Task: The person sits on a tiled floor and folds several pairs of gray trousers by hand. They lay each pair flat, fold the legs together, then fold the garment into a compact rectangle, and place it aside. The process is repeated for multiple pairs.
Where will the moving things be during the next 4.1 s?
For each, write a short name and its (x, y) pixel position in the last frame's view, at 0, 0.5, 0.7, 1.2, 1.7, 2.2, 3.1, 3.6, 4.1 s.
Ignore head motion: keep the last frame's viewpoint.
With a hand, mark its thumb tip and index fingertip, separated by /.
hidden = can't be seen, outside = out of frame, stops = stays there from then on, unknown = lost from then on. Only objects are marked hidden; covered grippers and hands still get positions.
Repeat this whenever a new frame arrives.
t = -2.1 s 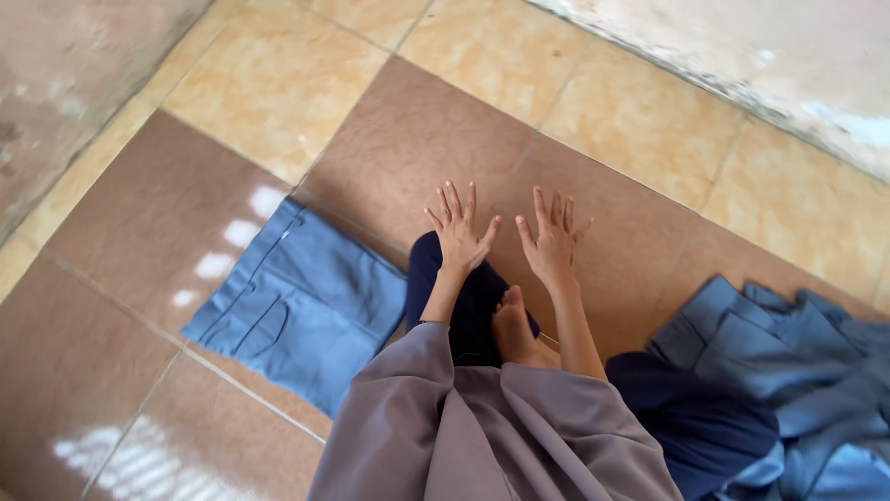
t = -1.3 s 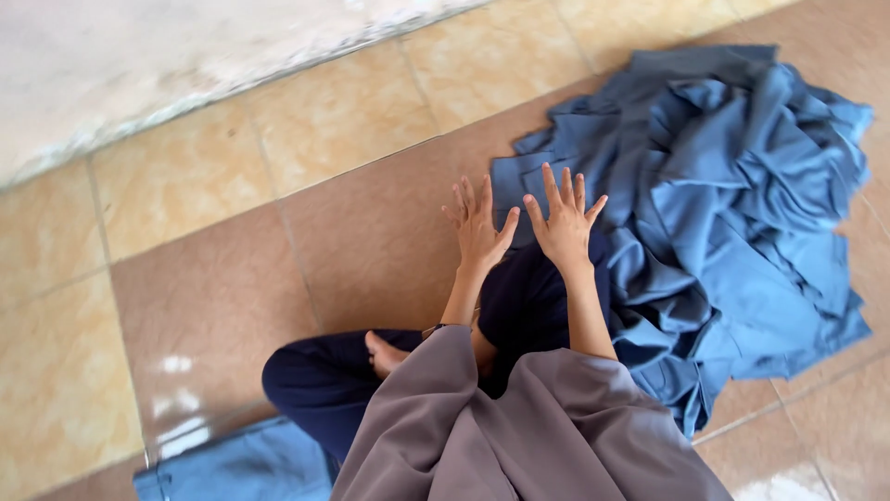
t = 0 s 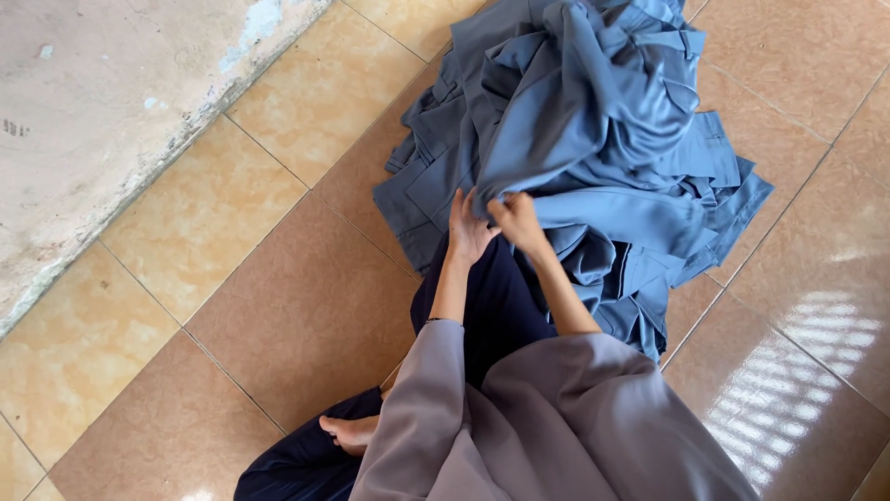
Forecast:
blue-gray trousers: (577, 111) (534, 166) (533, 160) (535, 162) (525, 152) (411, 170) (299, 302) (309, 294) (318, 285)
left hand: (459, 183)/(479, 179) (450, 188)/(460, 184) (443, 187)/(450, 184) (493, 200)/(425, 198) (497, 203)/(435, 153) (386, 253)/(304, 219) (277, 351)/(269, 362) (314, 335)/(283, 362) (300, 326)/(268, 321)
right hand: (492, 203)/(496, 217) (439, 274)/(449, 268) (531, 199)/(541, 189) (534, 191)/(545, 191) (497, 178)/(504, 177) (399, 204)/(407, 205) (329, 335)/(325, 304) (353, 283)/(359, 287) (357, 298)/(365, 292)

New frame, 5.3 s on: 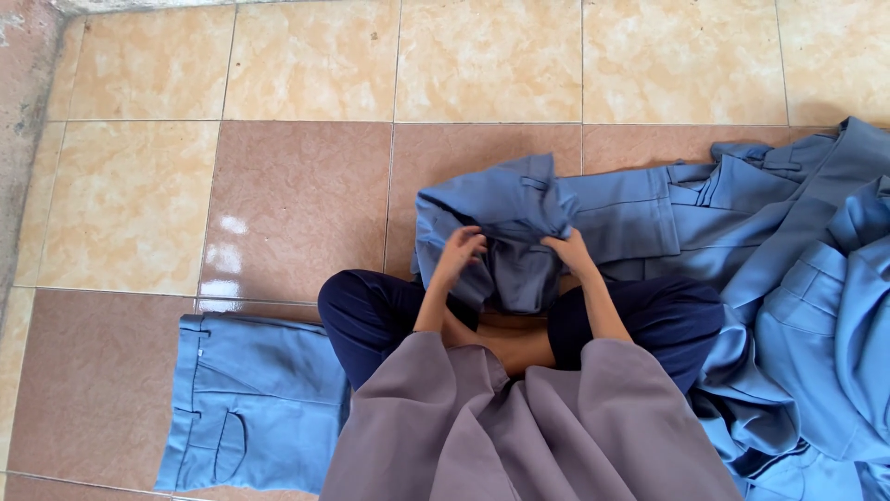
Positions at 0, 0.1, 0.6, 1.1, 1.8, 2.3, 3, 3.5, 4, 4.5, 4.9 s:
blue-gray trousers: (508, 223) (512, 224) (612, 174) (540, 200) (545, 202) (519, 200) (529, 203) (514, 221) (490, 223) (556, 123) (540, 167)
left hand: (483, 234)/(479, 228) (466, 235)/(450, 227) (457, 224)/(458, 212) (483, 226)/(450, 199) (490, 211)/(475, 185) (434, 204)/(414, 188) (468, 235)/(477, 203) (449, 239)/(470, 229) (401, 204)/(421, 196) (365, 182)/(342, 202) (412, 233)/(405, 225)
right hand: (535, 239)/(543, 222) (553, 234)/(576, 224) (678, 139)/(724, 127) (485, 271)/(483, 236) (493, 242)/(480, 213) (576, 233)/(564, 235) (480, 225)/(476, 198) (535, 221)/(527, 188) (550, 203)/(545, 191) (674, 159)/(703, 156) (544, 243)/(549, 247)

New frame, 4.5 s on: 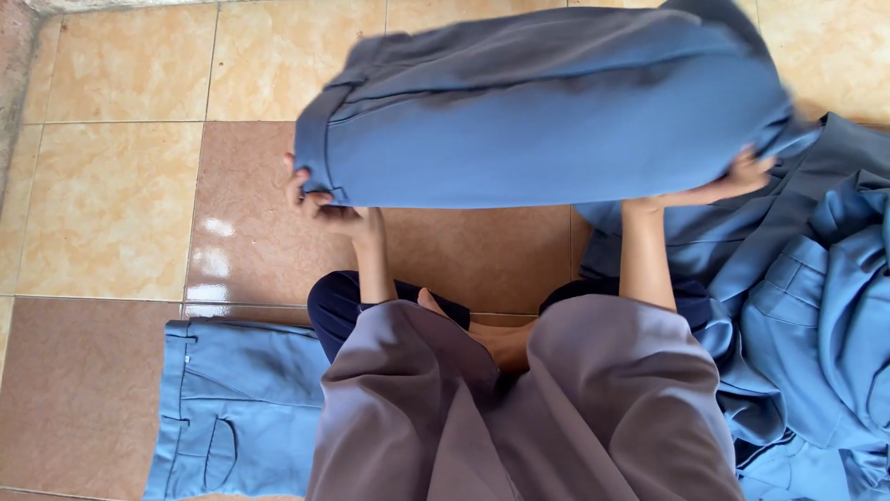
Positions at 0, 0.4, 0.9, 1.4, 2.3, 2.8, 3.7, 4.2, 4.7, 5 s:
blue-gray trousers: (542, 118) (527, 163) (527, 164) (527, 165) (525, 173) (518, 184) (452, 211) (458, 209) (500, 129) (476, 186)
left hand: (352, 180)/(329, 200) (401, 231)/(394, 224) (460, 223)/(459, 211) (475, 237)/(476, 218) (456, 226)/(459, 214) (437, 191)/(443, 178) (318, 168)/(305, 165) (323, 181)/(312, 164) (346, 152)/(302, 126) (350, 236)/(348, 220)
right hand: (658, 153)/(686, 149) (533, 239)/(537, 243) (534, 235)/(547, 198) (531, 237)/(536, 226) (524, 236)/(525, 232) (529, 244)/(530, 221) (572, 219)/(572, 204) (585, 231)/(582, 222) (739, 173)/(784, 142) (584, 236)/(582, 235)

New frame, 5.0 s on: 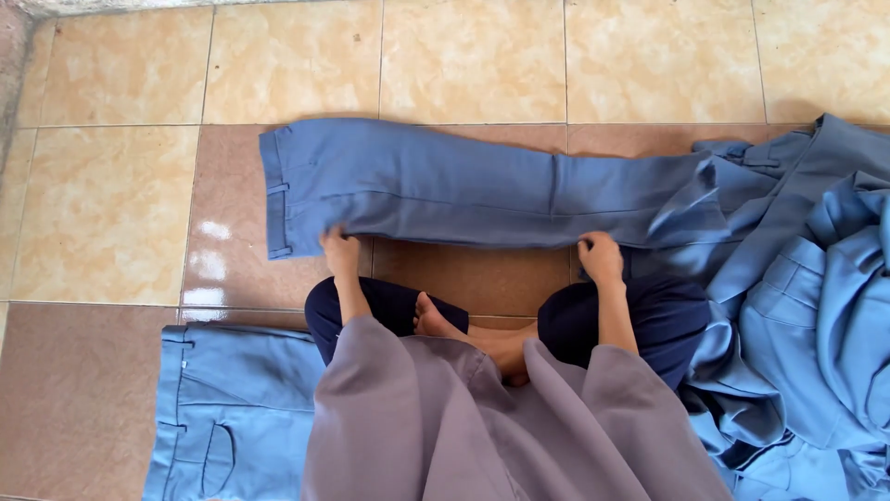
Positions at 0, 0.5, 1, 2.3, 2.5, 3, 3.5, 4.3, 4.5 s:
blue-gray trousers: (473, 192) (474, 191) (413, 189) (402, 188) (408, 188) (436, 202) (404, 200) (388, 198) (386, 198)
left hand: (347, 242)/(345, 227) (458, 254)/(431, 213) (360, 238)/(345, 210) (383, 240)/(377, 236) (394, 246)/(392, 242) (430, 266)/(429, 260) (448, 235)/(444, 236) (427, 228)/(422, 222) (415, 225)/(410, 217)
right hand: (581, 242)/(579, 240) (568, 245)/(575, 238) (565, 240)/(579, 223) (609, 220)/(621, 215) (641, 203)/(650, 200) (655, 205)/(673, 195) (528, 234)/(531, 224) (470, 240)/(469, 227) (525, 226)/(532, 215)

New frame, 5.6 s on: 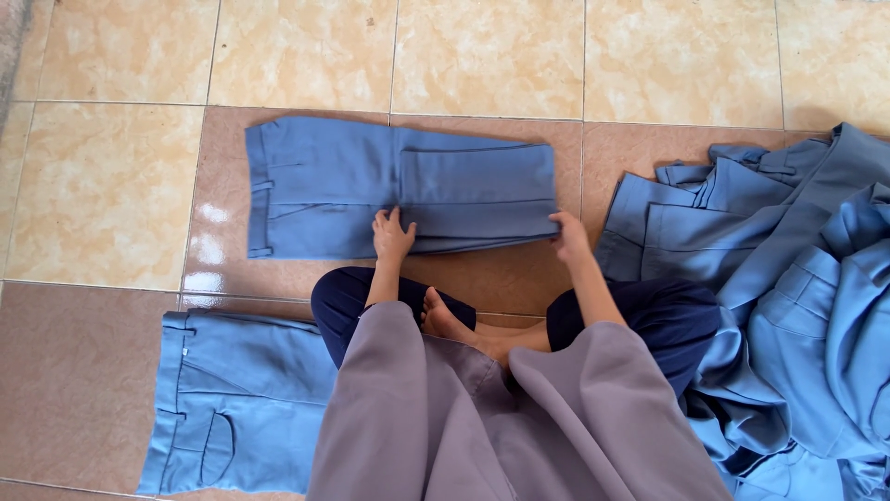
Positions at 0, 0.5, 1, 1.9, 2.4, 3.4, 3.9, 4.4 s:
blue-gray trousers: (403, 191) (543, 195) (524, 194) (511, 191) (491, 189) (472, 188) (497, 184) (498, 183)
left hand: (413, 225)/(396, 207) (407, 218)/(391, 210) (419, 223)/(405, 225) (437, 213)/(439, 212) (434, 204)/(443, 211) (455, 245)/(459, 253) (431, 213)/(421, 195) (454, 244)/(444, 246)
right hand: (550, 215)/(554, 206) (707, 191)/(708, 180) (584, 234)/(593, 209) (572, 214)/(574, 214) (461, 228)/(465, 229) (556, 249)/(529, 214) (490, 258)/(500, 246) (542, 236)/(564, 229)

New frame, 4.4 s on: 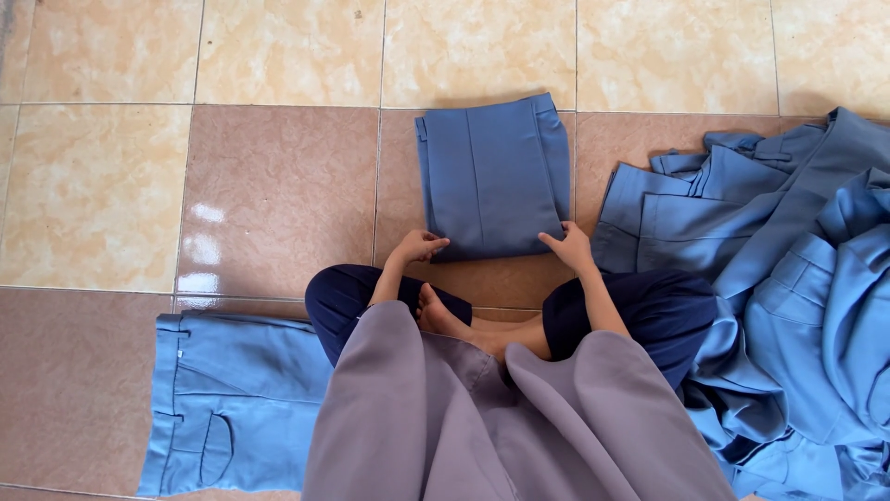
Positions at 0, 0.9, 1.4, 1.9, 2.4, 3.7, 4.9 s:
blue-gray trousers: (492, 178) (493, 184) (493, 183) (492, 187) (491, 191) (535, 187) (490, 185)
left hand: (450, 241)/(440, 243) (453, 239)/(436, 221) (454, 239)/(437, 214) (449, 240)/(430, 222) (447, 214)/(436, 201) (486, 225)/(464, 219) (427, 182)/(416, 180)
right hand: (538, 231)/(560, 224) (521, 236)/(536, 224) (533, 227)/(543, 234) (545, 231)/(556, 225) (530, 240)/(559, 222) (544, 236)/(559, 218) (556, 185)/(562, 178)

